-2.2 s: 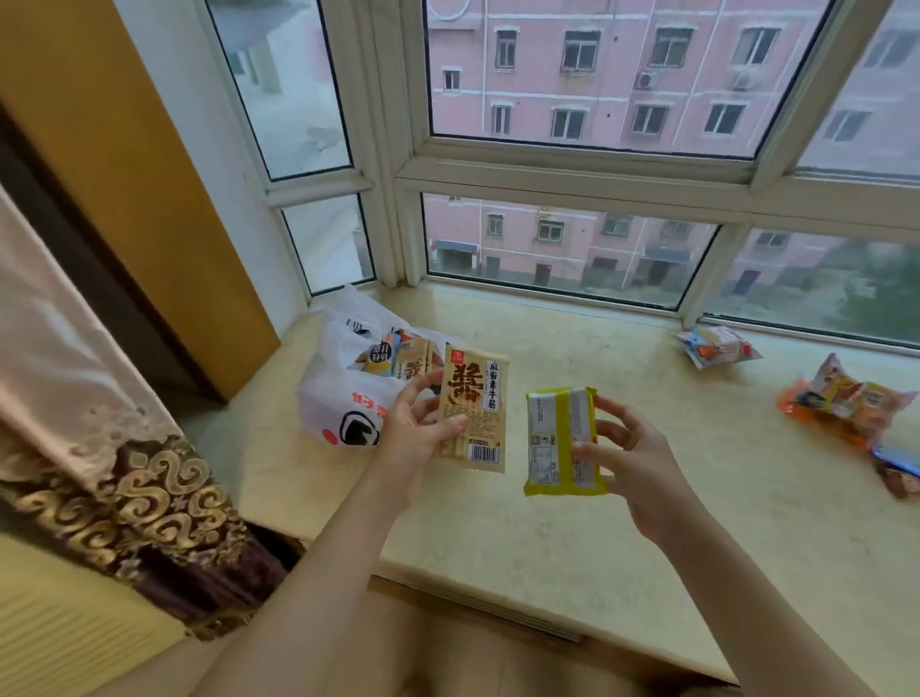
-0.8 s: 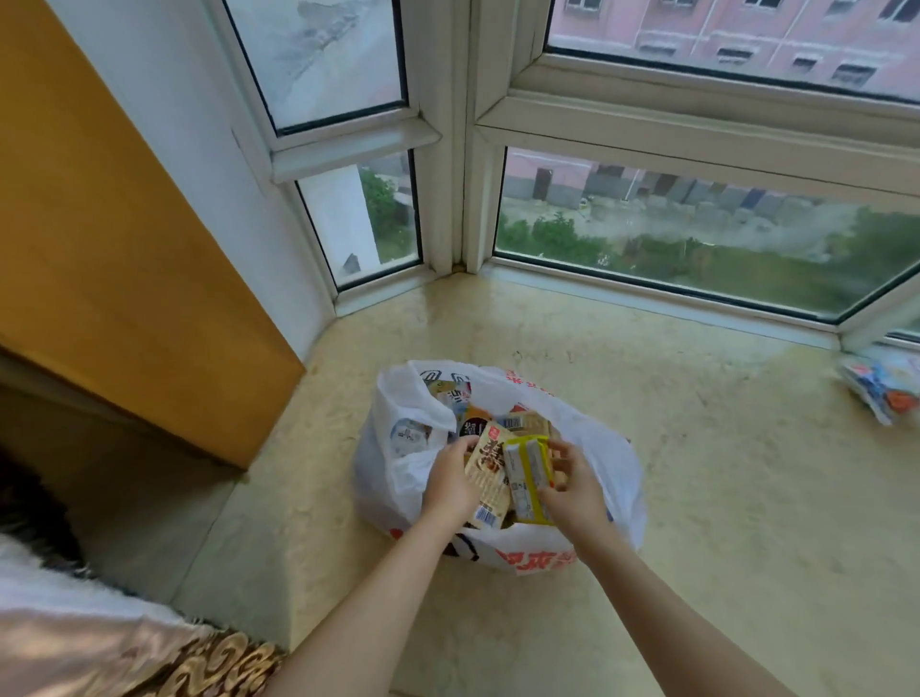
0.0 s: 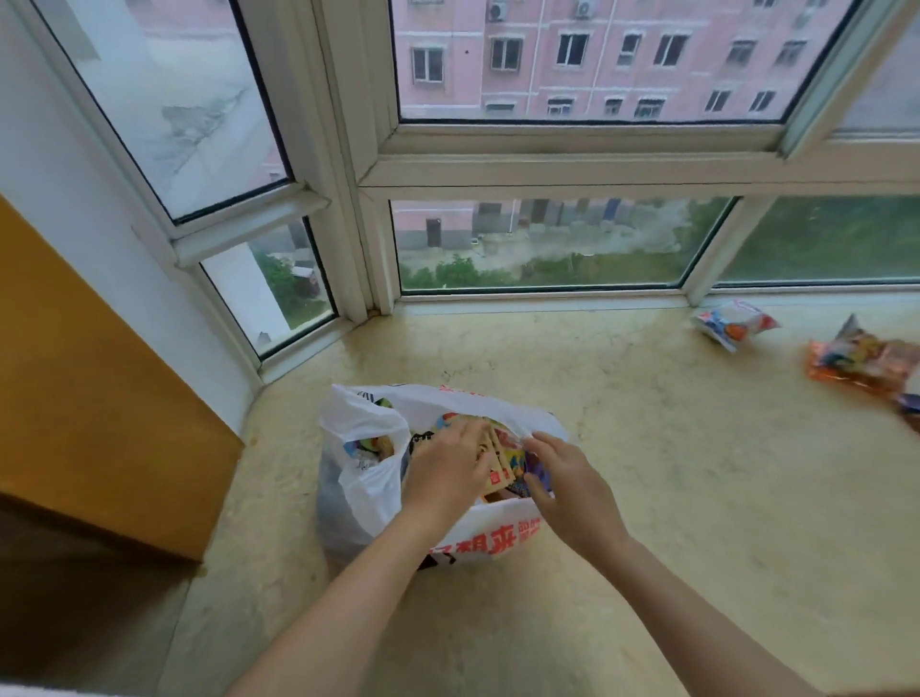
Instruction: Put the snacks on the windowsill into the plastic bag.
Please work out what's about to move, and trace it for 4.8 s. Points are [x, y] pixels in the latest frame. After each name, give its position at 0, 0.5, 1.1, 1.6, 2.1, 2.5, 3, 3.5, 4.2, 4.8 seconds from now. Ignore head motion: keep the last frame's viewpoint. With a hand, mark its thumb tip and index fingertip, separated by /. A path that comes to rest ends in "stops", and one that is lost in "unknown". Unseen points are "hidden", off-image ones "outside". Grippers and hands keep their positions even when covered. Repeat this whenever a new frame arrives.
blue and brown snack packets: [911, 407] [911, 407] [911, 407] [911, 407] [911, 407] [911, 407] outside outside outside outside
left hand: [488, 442]/[487, 414] [706, 555]/[700, 506] outside outside outside outside outside outside outside outside
right hand: [530, 475]/[522, 437] [827, 612]/[825, 559] outside outside outside outside outside outside outside outside

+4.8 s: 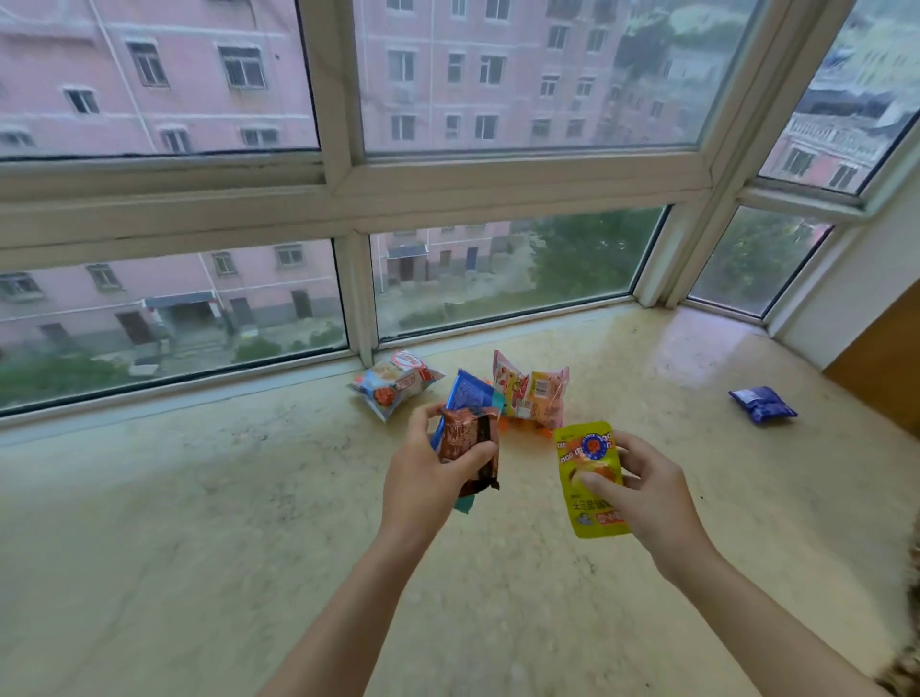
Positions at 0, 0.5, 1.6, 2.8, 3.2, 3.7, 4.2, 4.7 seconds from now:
blue and brown snack packets: [470, 438] [404, 445] hidden outside outside outside stops
small yellow snack pouch: [592, 479] [604, 478] hidden outside outside outside outside outside
left hand: [496, 446]/[455, 407] [431, 473]/[365, 396] unknown
right hand: [580, 478]/[589, 438] [577, 476]/[601, 387] unknown

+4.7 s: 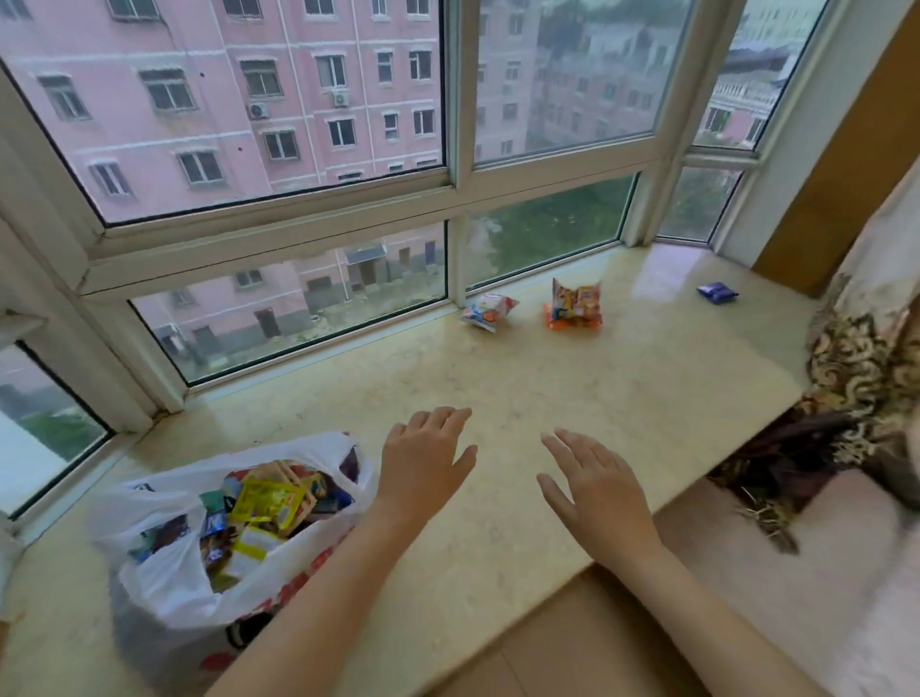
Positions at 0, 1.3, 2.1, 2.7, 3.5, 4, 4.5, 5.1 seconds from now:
pink snack bag: [576, 302] [576, 302] [583, 299] [547, 316] [550, 331] [561, 333] [582, 272] [655, 279]
orange snack bag: [571, 322] [571, 322] [571, 322] [569, 314] [579, 322] [593, 325] [625, 267] [696, 271]
left hand: [472, 450]/[464, 416] [624, 316]/[610, 293] [576, 310]/[587, 280] [564, 300]/[521, 305] [555, 324]/[532, 327] [562, 335]/[541, 322] [578, 277]/[549, 259] [651, 285]/[601, 263]
right hand: [545, 474]/[548, 444] [685, 321]/[680, 318] [610, 332]/[607, 318] [583, 336]/[576, 317] [585, 323]/[585, 319] [605, 326]/[599, 306] [641, 269]/[642, 243] [726, 272]/[720, 238]

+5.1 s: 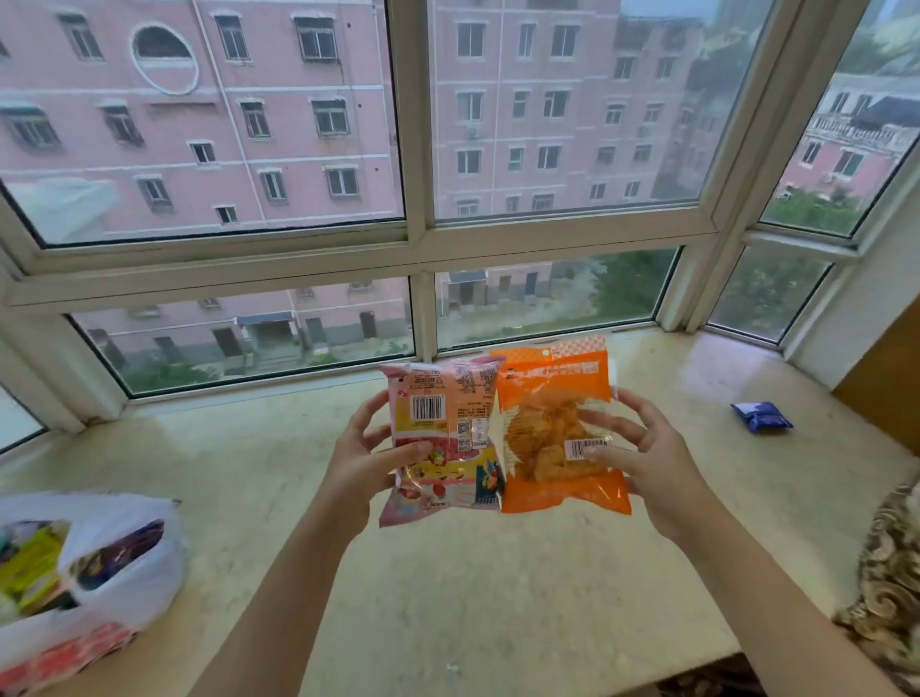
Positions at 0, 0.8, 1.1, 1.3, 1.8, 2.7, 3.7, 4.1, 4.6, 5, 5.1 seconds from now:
pink snack bag: [443, 440] outside outside outside outside outside outside stops
orange snack bag: [561, 428] [283, 550] [47, 629] outside outside [88, 526] outside outside outside outside outside
white plastic bag with red print: [83, 586] [83, 586] [83, 586] [83, 586] [83, 586] [83, 586] [192, 588] [183, 590] [164, 580] [137, 582] [130, 581]
left hand: [430, 447]/[402, 393] outside outside outside outside outside outside outside outside outside outside
right hand: [581, 448]/[602, 389] [274, 622]/[304, 509] outside/[12, 594] outside outside [47, 533]/[80, 477] outside outside outside outside outside

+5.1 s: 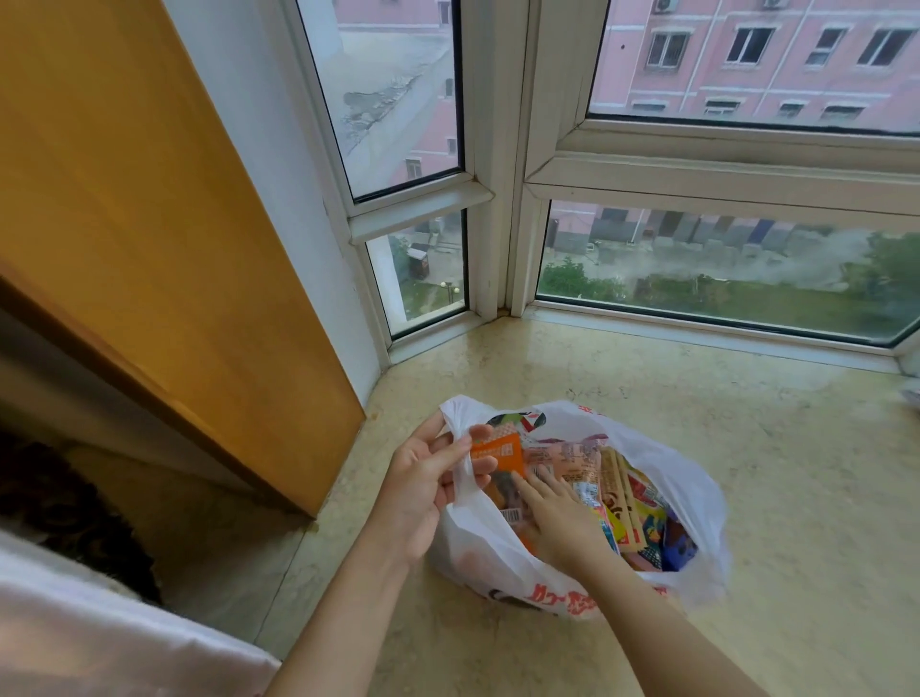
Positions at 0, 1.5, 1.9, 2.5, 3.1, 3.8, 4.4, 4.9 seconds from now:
orange snack bag: [502, 471] [470, 474] [470, 474] [470, 474] [470, 474] hidden hidden hidden
white plastic bag with red print: [575, 507] [535, 498] [535, 498] [535, 498] [535, 498] [535, 498] hidden hidden
left hand: [476, 439]/[474, 407] [735, 487]/[743, 409] outside outside outside outside outside outside
right hand: [516, 508]/[515, 459] [873, 558]/[911, 493] outside unknown

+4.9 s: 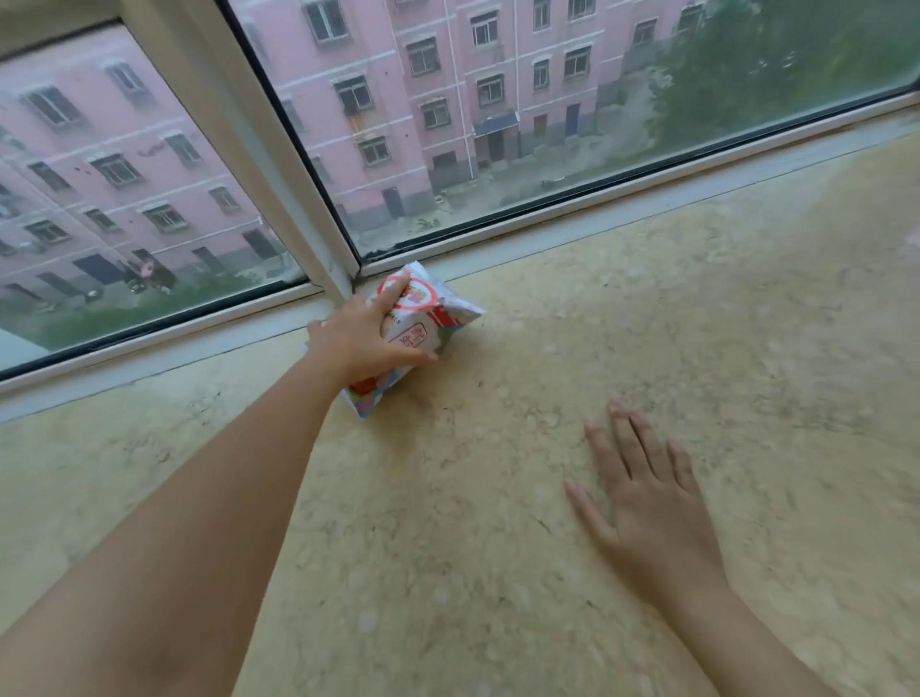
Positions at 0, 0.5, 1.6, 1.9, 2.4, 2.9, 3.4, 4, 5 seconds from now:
white and blue Oishi shrimp flakes bag: [398, 333] [688, 382] outside outside outside outside hidden hidden hidden
left hand: [441, 349]/[408, 271] [761, 407]/[728, 314] outside outside outside outside unknown
right hand: [577, 474]/[598, 427] [873, 483]/[896, 448] outside outside outside outside unknown

